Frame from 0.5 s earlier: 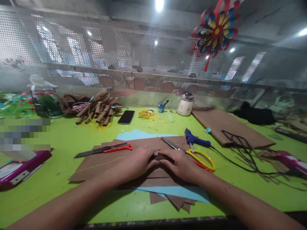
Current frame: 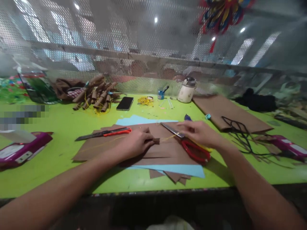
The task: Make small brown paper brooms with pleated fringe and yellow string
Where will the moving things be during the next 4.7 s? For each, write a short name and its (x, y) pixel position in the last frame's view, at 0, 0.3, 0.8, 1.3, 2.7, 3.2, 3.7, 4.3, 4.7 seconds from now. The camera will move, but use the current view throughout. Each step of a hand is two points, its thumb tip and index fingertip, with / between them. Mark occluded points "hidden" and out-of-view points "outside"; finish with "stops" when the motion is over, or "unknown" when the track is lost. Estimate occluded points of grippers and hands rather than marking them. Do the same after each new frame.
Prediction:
pleated brown paper fringe bundle: (151, 141) (153, 140) (154, 140) (153, 140) (138, 124) (136, 119) (133, 110) (143, 117) (143, 127)
yellow string: (166, 138) (166, 138) (166, 138) (166, 138) hidden hidden (155, 115) (161, 132) (162, 130)
small brown paper sheet: (175, 176) (175, 176) (174, 177) (173, 177) (170, 121) (152, 150) (154, 150) (143, 153) (161, 141)
left hand: (155, 142)/(157, 141) (157, 142)/(158, 139) (157, 141)/(158, 139) (157, 141)/(158, 139) (141, 128)/(141, 129) (142, 120)/(141, 123) (141, 113)/(142, 111) (149, 122)/(149, 119) (147, 133)/(152, 128)
right hand: (183, 132)/(177, 127) (192, 136)/(190, 136) (179, 180)/(177, 180) (181, 177)/(176, 181) (181, 125)/(177, 121) (146, 172)/(139, 173) (142, 171)/(139, 173) (132, 170)/(129, 170) (154, 147)/(153, 149)

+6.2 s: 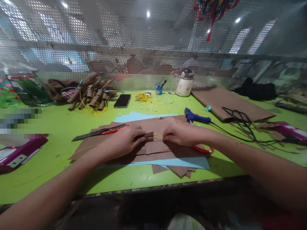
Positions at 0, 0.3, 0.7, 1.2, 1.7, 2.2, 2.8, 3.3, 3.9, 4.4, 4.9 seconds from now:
pleated brown paper fringe bundle: (145, 135) (145, 138) (145, 140) (145, 139) (146, 138) (146, 141) (145, 143) (146, 145) (145, 142) stops
yellow string: (159, 136) (165, 132) (170, 131) (166, 140) stops
blue hot glue gun: (194, 117) (194, 117) (194, 117) (194, 117) (194, 117) (194, 117) (194, 117) (194, 117) (192, 116) (197, 109) (175, 125)
left hand: (147, 138)/(148, 139) (147, 139)/(148, 141) (146, 142)/(147, 143) (144, 142)/(142, 141) (147, 140)/(143, 144) (145, 142)/(143, 145) (145, 145)/(143, 147) (147, 146)/(143, 149) (146, 142)/(143, 146) (144, 143)/(143, 145) (143, 144)/(142, 146)
right hand: (165, 137)/(167, 144) (175, 130)/(177, 135) (187, 125)/(186, 129) (202, 113)/(202, 113) (183, 144)/(181, 144) (177, 148)/(176, 151) (175, 145)/(177, 150) (173, 148)/(174, 153) (195, 115)/(192, 115) (200, 114)/(196, 110) (181, 131)/(181, 139)

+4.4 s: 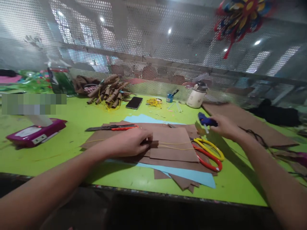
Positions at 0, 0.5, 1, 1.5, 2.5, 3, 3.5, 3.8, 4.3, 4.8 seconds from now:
blue hot glue gun: (207, 121) (185, 132) (181, 134) (182, 133) (179, 134) (181, 132) (182, 132) (179, 133) stops
right hand: (210, 127)/(207, 123) (190, 140)/(188, 148) (185, 139)/(188, 154) (185, 139)/(191, 154) (183, 137)/(187, 152) (184, 135)/(188, 149) (185, 135)/(188, 148) (183, 135)/(184, 148) (184, 134)/(185, 147) (182, 136)/(183, 149)

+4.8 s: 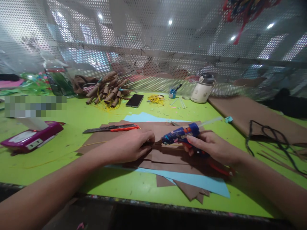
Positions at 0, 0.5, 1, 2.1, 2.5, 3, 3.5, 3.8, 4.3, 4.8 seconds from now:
yellow string: (176, 148) (176, 148) (176, 148) (177, 145) (180, 148) (181, 151) (182, 153) stops
blue hot glue gun: (183, 135) (183, 135) (189, 131) (189, 131) (192, 131) (192, 130) (195, 135) (195, 135) (193, 133) (196, 136)
left hand: (151, 146)/(150, 148) (151, 146)/(150, 148) (151, 146)/(150, 148) (156, 144)/(157, 142) (157, 144)/(152, 151) (158, 143)/(151, 158) stops
right hand: (187, 137)/(188, 151) (187, 138)/(191, 152) (193, 136)/(196, 150) (194, 134)/(192, 148) (198, 135)/(196, 150) (198, 135)/(200, 149) (200, 141)/(205, 153) (200, 143)/(206, 154) (198, 140)/(202, 151) (203, 143)/(206, 153)

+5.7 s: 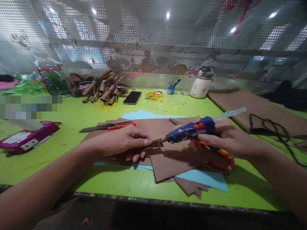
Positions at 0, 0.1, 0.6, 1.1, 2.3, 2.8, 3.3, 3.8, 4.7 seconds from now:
pleated brown paper fringe bundle: (150, 146) (151, 146) (150, 146) (151, 147) (159, 151) (159, 153) (158, 150) (159, 150) (156, 148)
yellow string: (181, 149) (182, 150) (182, 149) (183, 149) (193, 157) (189, 166) (189, 162) (190, 163) (188, 155)
blue hot glue gun: (193, 130) (192, 130) (193, 129) (193, 128) (187, 122) (186, 114) (207, 108) (217, 113) (217, 113)
scissors with red and yellow handles: (214, 154) (214, 154) (214, 154) (214, 154) (214, 154) (214, 154) (214, 154) (214, 143) (203, 125)
left hand: (153, 141)/(146, 156) (154, 141)/(147, 156) (154, 142)/(147, 156) (155, 144)/(148, 155) (159, 155)/(161, 153) (161, 157)/(162, 156) (162, 154)/(160, 156) (162, 154)/(162, 153) (161, 152)/(159, 153)
right hand: (199, 139)/(197, 148) (198, 139)/(196, 147) (198, 136)/(203, 146) (197, 136)/(200, 146) (190, 122)/(189, 134) (186, 116)/(184, 128) (209, 113)/(205, 108) (212, 140)/(204, 127) (214, 134)/(207, 116)

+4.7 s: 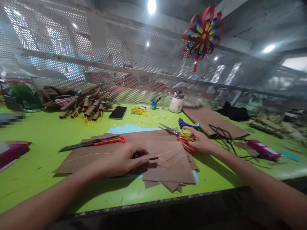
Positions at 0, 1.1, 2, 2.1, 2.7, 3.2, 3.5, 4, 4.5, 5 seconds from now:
pleated brown paper fringe bundle: (146, 158) (149, 156) (143, 144) (143, 144) (143, 144) (143, 147) (145, 150) (144, 156) (143, 161) (143, 160)
yellow string: (172, 160) (166, 156) (165, 146) (164, 145) (162, 144) (165, 144) (170, 152) (154, 155) (153, 162) (153, 160)
small brown paper sheet: (168, 161) (168, 161) (163, 161) (162, 162) (167, 154) (167, 154) (167, 154) (160, 155) (158, 153) (159, 151)
scissors with red and yellow handles: (181, 135) (164, 123) (167, 125) stops
left hand: (151, 159)/(149, 162) (153, 158)/(150, 163) (147, 145)/(145, 149) (146, 145)/(145, 148) (147, 145)/(145, 148) (149, 149)/(147, 152) (149, 152)/(148, 154) (146, 156)/(142, 163) (144, 160)/(145, 158) (142, 161)/(141, 162)
right hand: (189, 143)/(183, 129) (169, 128)/(167, 131) (175, 170)/(165, 161) (173, 165)/(163, 160) (175, 134)/(173, 129) (177, 145)/(173, 146) (208, 154)/(202, 150) (156, 175)/(158, 171) (157, 168)/(156, 172) (157, 165)/(156, 169)

